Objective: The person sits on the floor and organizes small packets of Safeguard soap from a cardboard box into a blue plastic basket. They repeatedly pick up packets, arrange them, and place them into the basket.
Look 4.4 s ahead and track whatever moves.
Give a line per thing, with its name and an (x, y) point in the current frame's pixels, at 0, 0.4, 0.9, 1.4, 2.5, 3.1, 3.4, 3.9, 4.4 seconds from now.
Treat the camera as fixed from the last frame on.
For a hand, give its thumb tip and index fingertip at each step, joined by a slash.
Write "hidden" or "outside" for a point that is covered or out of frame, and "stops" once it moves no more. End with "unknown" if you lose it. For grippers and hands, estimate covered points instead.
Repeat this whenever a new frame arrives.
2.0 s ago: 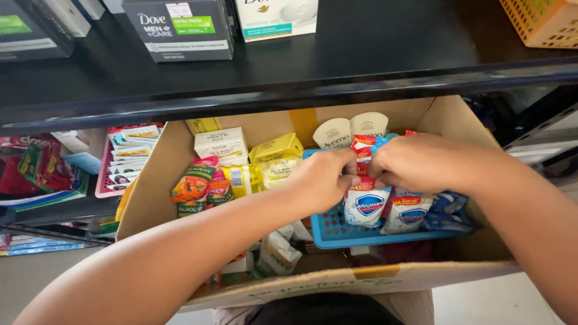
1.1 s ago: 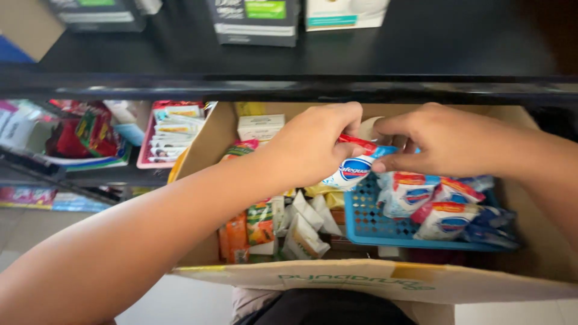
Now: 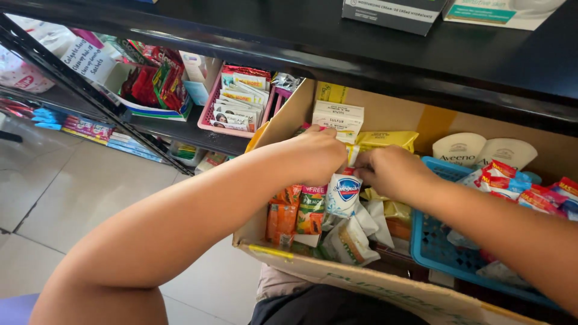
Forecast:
white and blue Safeguard soap packet: (524, 233) (524, 233) (524, 233) (524, 233) (525, 233) (527, 235) (535, 225) (488, 198) (381, 190)
left hand: (318, 174)/(327, 177) (319, 181)/(326, 177) (334, 173)/(338, 169) (462, 202)/(472, 197) (497, 223)/(515, 199) (504, 223)/(514, 211) (525, 208)/(523, 196) (504, 175)/(491, 162) (372, 171)/(374, 169)
right hand: (357, 176)/(355, 169) (360, 197)/(363, 175) (383, 199)/(386, 180) (525, 223)/(527, 203) (551, 238)/(551, 215) (552, 228)/(553, 223) (561, 225)/(563, 218) (501, 211)/(495, 179) (402, 189)/(397, 173)

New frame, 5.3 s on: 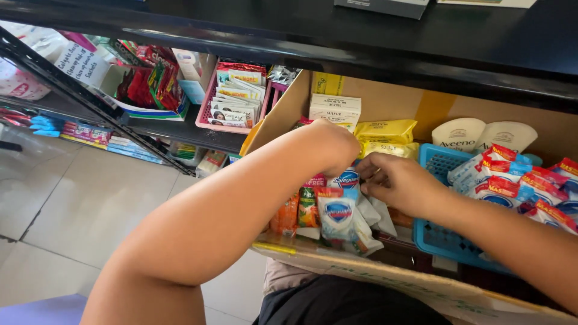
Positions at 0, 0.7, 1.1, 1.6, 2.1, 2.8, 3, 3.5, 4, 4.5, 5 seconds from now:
white and blue Safeguard soap packet: (337, 215) hidden hidden hidden hidden (362, 155) (348, 129) (350, 140) (347, 139) (338, 125) (338, 125)
left hand: (324, 177)/(334, 166) (318, 210)/(327, 198) (297, 221)/(322, 220) (293, 231)/(307, 235) (288, 226)/(302, 225) (339, 169)/(341, 143) (324, 113)/(338, 90) (324, 138)/(343, 115) (321, 142)/(332, 127) (409, 193)/(422, 161) (530, 185)/(543, 174)
right hand: (364, 190)/(360, 172) (363, 227)/(355, 213) (355, 251)/(333, 232) (346, 242)/(330, 234) (344, 243)/(332, 241) (372, 138)/(364, 135) (372, 127)/(364, 124) (361, 161)/(355, 121) (360, 159)/(350, 125) (453, 191)/(443, 160) (542, 198)/(558, 182)

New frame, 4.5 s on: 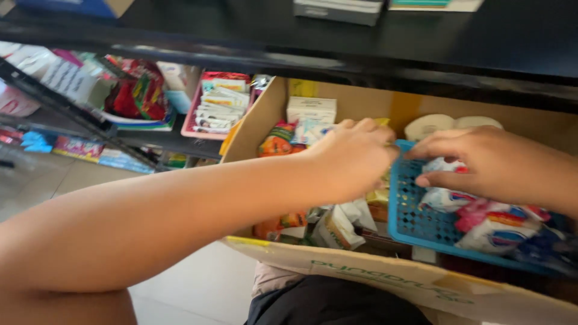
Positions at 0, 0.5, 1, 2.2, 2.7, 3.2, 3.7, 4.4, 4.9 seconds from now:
white and blue Safeguard soap packet: (449, 199) (462, 194) (475, 189) (453, 163) (355, 148) (309, 122) (294, 112) (295, 108) (294, 114)
left hand: (376, 192)/(387, 161) (485, 178)/(497, 167) (478, 183)/(488, 161) (464, 155)/(458, 141) (358, 135)/(351, 126) (293, 130)/(303, 88) (263, 148)/(273, 126) (273, 157)/(284, 134) (387, 169)/(392, 160)
right hand: (416, 188)/(409, 159) (500, 190)/(515, 174) (521, 195)/(523, 171) (506, 156)/(511, 137) (363, 154)/(372, 136) (310, 120)/(315, 114) (291, 119)/(310, 92) (308, 155)/(298, 124) (439, 197)/(418, 162)

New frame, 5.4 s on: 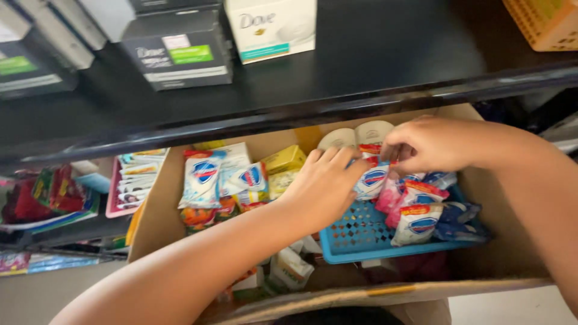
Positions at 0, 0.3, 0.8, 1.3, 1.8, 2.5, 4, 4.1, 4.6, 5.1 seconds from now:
white and blue Safeguard soap packet: (371, 180) (374, 182) (374, 182) (369, 178) (363, 183) (332, 187) (232, 162) (230, 162) (232, 166) (232, 166)
white and blue Safeguard soap packet: hidden (371, 159) (371, 159) (371, 159) (371, 159) (371, 159) (371, 159) (371, 159) (371, 159) (366, 174)
left hand: (352, 195)/(366, 166) (354, 205)/(374, 168) (355, 205)/(371, 172) (360, 191)/(356, 152) (362, 185)/(347, 168) (319, 185)/(314, 163) (197, 226)/(200, 191) (198, 231)/(202, 197) (227, 247)/(232, 214) (322, 221)/(328, 197)
right hand: (391, 178)/(384, 163) (398, 172)/(390, 151) (391, 176)/(386, 156) (390, 166)/(386, 161) (376, 172)/(372, 162) (333, 200)/(315, 181) (225, 193)/(218, 164) (222, 195)/(215, 165) (251, 226)/(241, 197) (343, 182)/(339, 163)

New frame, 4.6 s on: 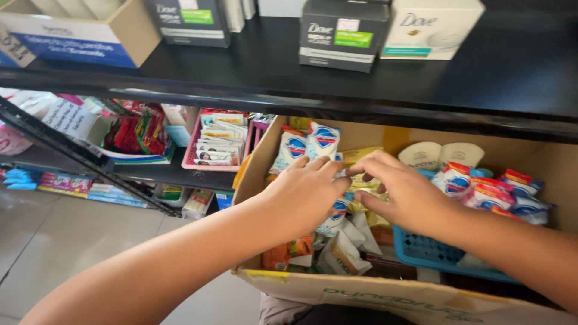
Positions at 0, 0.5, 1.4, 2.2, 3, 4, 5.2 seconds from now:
white and blue Safeguard soap packet: (453, 181) (442, 190) (441, 183) (443, 198) (423, 192) (383, 167) (352, 184)
left hand: (328, 212)/(342, 185) (421, 215)/(432, 194) (437, 220)/(447, 201) (438, 225)/(448, 198) (417, 206)/(427, 180) (376, 160)/(367, 149) (331, 172)/(338, 163)
right hand: (356, 200)/(349, 172) (453, 184)/(448, 167) (460, 200)/(466, 158) (474, 211)/(467, 178) (451, 196)/(454, 177) (397, 169)/(398, 149) (358, 209)/(350, 160)

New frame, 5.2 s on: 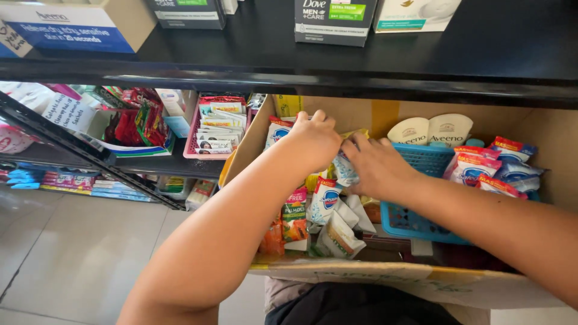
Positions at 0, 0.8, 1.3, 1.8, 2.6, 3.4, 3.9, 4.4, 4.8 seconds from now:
white and blue Safeguard soap packet: (345, 168) (346, 151) (346, 140) (346, 140) (346, 140) hidden hidden hidden hidden
cream Safeguard soap packet: (497, 224) (497, 224) (497, 224) (503, 221) (505, 217) (387, 161) (355, 170) (353, 167) (353, 143)
left hand: (322, 156)/(329, 146) (339, 162)/(348, 151) (452, 208)/(459, 188) (491, 223)/(490, 194) (491, 215)/(482, 203) (395, 146)/(376, 138) (346, 157)/(346, 147) (340, 155)/(345, 143) (338, 123)/(337, 120)
right hand: (350, 192)/(340, 143) (388, 181)/(378, 159) (522, 209)/(509, 186) (530, 237)/(524, 207) (539, 209)/(520, 192) (411, 166)/(415, 147) (371, 158)/(368, 150) (369, 152)/(372, 143) (358, 163)/(362, 138)

